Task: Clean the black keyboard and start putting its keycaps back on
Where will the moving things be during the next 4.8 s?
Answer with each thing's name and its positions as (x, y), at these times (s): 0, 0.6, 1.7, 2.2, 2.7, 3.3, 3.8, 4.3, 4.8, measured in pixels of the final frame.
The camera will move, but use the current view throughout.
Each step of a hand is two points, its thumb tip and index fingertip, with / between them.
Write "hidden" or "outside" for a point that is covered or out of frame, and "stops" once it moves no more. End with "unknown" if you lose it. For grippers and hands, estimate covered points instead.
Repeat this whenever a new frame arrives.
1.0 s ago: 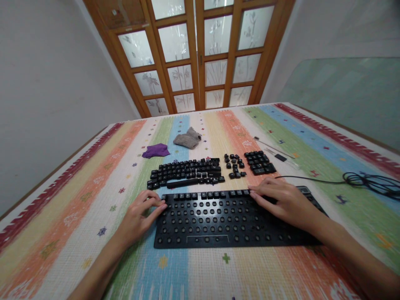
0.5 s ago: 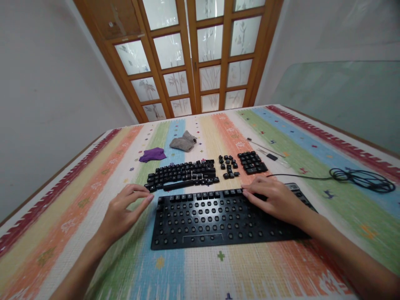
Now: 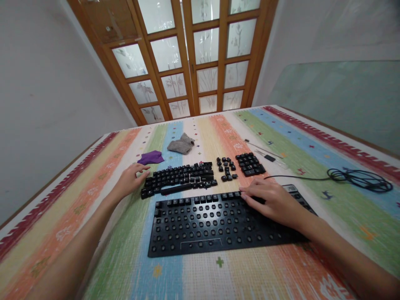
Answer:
black keycap: (152, 174) (155, 172) (166, 205) (164, 208) (164, 212) (161, 212) stops
left hand: (151, 171)/(151, 170) (158, 173)/(155, 175) (165, 208)/(167, 207) (163, 209)/(166, 211) (161, 215)/(168, 211) (159, 213)/(163, 211) (159, 212)/(164, 211) (159, 214)/(165, 216) (154, 197)/(159, 193)
right hand: (245, 195)/(238, 196) (245, 194)/(239, 196) (193, 210)/(193, 209) (167, 214)/(167, 208) (167, 215)/(172, 210) (165, 216)/(169, 210) (164, 216)/(167, 210) (167, 217)/(170, 218) (168, 218)/(175, 217)

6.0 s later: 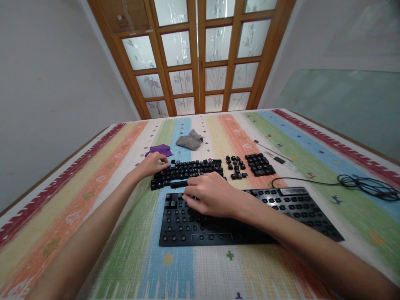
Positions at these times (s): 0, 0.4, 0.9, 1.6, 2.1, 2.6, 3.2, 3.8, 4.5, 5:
black keycap: (168, 164) (168, 160) (182, 204) (180, 204) (180, 205) (180, 206) (181, 204) hidden hidden hidden
left hand: (170, 165)/(167, 167) (169, 161)/(164, 160) (177, 206)/(174, 207) (176, 205)/(179, 203) (175, 206)/(180, 204) (176, 207)/(182, 207) (177, 207)/(184, 205) (177, 207)/(178, 212) (178, 206)/(180, 208) (178, 205)/(180, 207)
right hand: (185, 197)/(194, 201) (187, 199)/(194, 203) (187, 208)/(187, 206) (183, 206)/(182, 203) (184, 207)/(182, 204) (183, 207)/(181, 205) (186, 204)/(184, 205) (183, 212)/(184, 211) (175, 161)/(172, 161) (169, 160)/(170, 156)

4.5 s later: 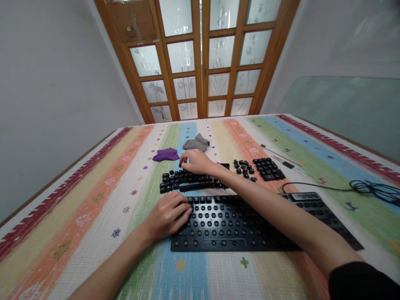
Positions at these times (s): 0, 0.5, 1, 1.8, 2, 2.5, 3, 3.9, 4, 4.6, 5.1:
black keycap: (181, 164) (179, 162) (182, 175) (192, 197) (196, 202) (197, 207) stops
left hand: (190, 209)/(191, 211) (189, 208)/(191, 210) (183, 196)/(181, 185) (190, 203)/(191, 197) (192, 207)/(194, 203) (194, 210)/(199, 206) (195, 209)/(198, 205) (196, 212)/(198, 208) (194, 211)/(198, 208) (174, 196)/(185, 188) (174, 197)/(183, 191)
right hand: (184, 164)/(181, 164) (176, 163)/(177, 160) (183, 177)/(183, 177) (194, 196)/(191, 198) (200, 205)/(196, 202) (200, 210)/(199, 207) (202, 207)/(200, 206) (203, 211)/(204, 215) (204, 200)/(204, 205) (186, 165)/(183, 166) (185, 166)/(182, 167)

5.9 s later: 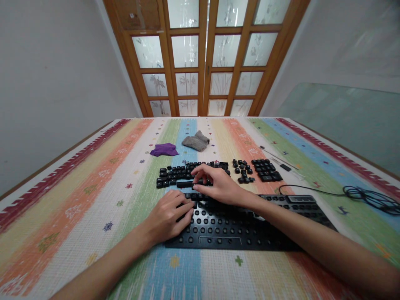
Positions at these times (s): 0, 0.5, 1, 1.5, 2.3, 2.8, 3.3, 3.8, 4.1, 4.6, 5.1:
black keycap: (193, 183) (198, 201) (200, 203) (200, 205) (200, 205) (200, 205) (200, 205) (200, 205) (200, 205) hidden hidden
black keycap: hidden hidden hidden hidden (188, 164) (188, 164) (187, 163) (184, 161) (196, 171) (206, 205) (207, 204)
left hand: (192, 210)/(197, 208) (192, 209)/(201, 205) (193, 211)/(204, 205) (195, 211)/(204, 207) (190, 205)/(190, 206) (189, 205)/(191, 207) (190, 206)/(191, 206) (189, 205)/(191, 207) (189, 205)/(193, 203) (199, 208)/(205, 199) (204, 207)/(209, 203)
right hand: (196, 187)/(192, 178) (203, 206)/(198, 200) (203, 209)/(201, 209) (201, 216)/(198, 210) (205, 205)/(200, 201) (199, 167)/(197, 167) (187, 162)/(186, 164) (185, 160)/(185, 159) (197, 174)/(195, 171) (209, 208)/(204, 205) (210, 207)/(205, 206)

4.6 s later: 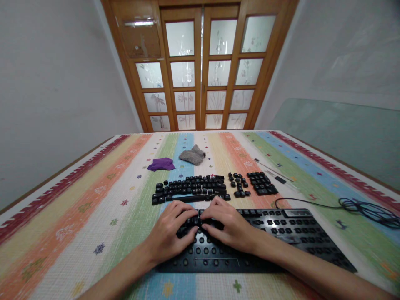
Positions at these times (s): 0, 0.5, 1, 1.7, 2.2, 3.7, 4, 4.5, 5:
left hand: (194, 225)/(200, 215) (199, 224)/(204, 219) stops
right hand: (204, 226)/(200, 222) (205, 224)/(201, 223) (205, 223)/(200, 224) (205, 223)/(201, 223) (206, 222)/(203, 226) (209, 222)/(206, 226) (208, 222)/(208, 225) (206, 225)/(204, 229) (207, 224)/(205, 228)

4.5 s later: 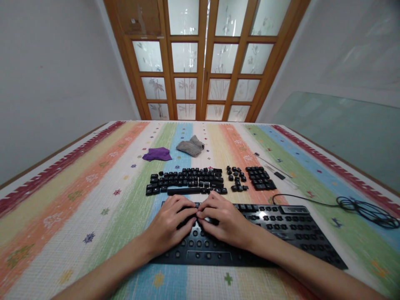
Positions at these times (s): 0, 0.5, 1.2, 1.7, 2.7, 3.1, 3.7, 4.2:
black keycap: hidden hidden (184, 170) (184, 170) (184, 170) (183, 170) (178, 166) (199, 181)
left hand: (193, 217)/(200, 213) (194, 216)/(200, 212) (194, 217)/(200, 212) (193, 218)/(200, 215) (191, 223)/(204, 214) (191, 225)/(203, 215) (190, 225)/(204, 213) (188, 222)/(200, 205)
right hand: (200, 219)/(198, 223) (201, 218)/(200, 221) (201, 217)/(198, 214) (202, 216)/(199, 217) (191, 175)/(191, 177) (182, 168)/(182, 170) (179, 166)/(177, 166) (202, 182)/(199, 184)

